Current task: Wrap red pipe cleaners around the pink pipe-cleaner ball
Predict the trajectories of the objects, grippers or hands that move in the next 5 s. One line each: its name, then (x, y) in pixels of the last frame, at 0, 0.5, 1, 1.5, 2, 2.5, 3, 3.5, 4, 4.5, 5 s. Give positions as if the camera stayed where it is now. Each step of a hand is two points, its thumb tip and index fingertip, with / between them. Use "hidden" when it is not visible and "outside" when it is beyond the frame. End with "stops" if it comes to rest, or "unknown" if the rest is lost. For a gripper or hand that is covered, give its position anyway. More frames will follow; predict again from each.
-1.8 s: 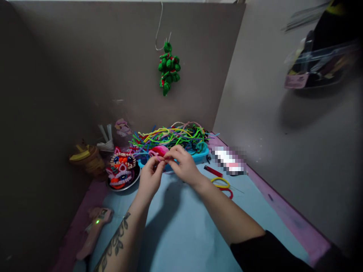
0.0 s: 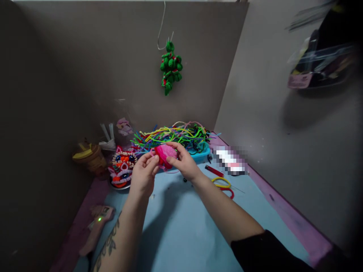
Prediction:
pink and red pipe-cleaner ball: (166, 156) (168, 152) (167, 152) (159, 153) (157, 152) (156, 148) (157, 150) (167, 152) (181, 163) (167, 151) (166, 156)
left hand: (161, 157)/(156, 154) (162, 159)/(160, 154) (166, 161)/(160, 155) (159, 156)/(157, 154) (159, 156)/(155, 153) (157, 156)/(155, 152) (159, 158)/(157, 152) (160, 159)/(164, 153) (168, 170)/(169, 171) (155, 163)/(149, 143) (168, 177)/(151, 143)
right hand: (166, 158)/(166, 144) (168, 158)/(169, 143) (168, 157)/(169, 143) (166, 160)/(167, 146) (167, 159)/(166, 163) (167, 157)/(166, 159) (168, 156)/(169, 153) (176, 159)/(171, 154) (184, 169)/(182, 165) (182, 155)/(173, 154) (173, 160)/(168, 159)

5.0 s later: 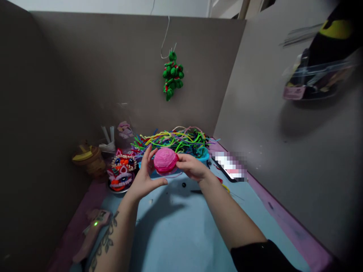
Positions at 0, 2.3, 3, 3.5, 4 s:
pink and red pipe-cleaner ball: (166, 161) (180, 156) (177, 157) (155, 172) (150, 184)
right hand: (173, 165)/(167, 164) (184, 150)/(182, 154) (182, 151)/(182, 157) (168, 169)/(164, 174) (183, 154)/(181, 156)

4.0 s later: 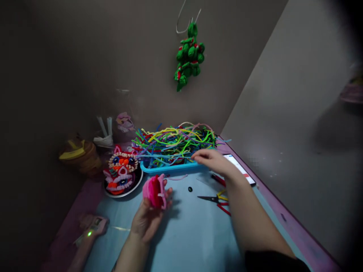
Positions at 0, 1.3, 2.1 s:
right hand: (194, 157)/(190, 158) (198, 155)/(198, 151) (208, 151)/(210, 151)

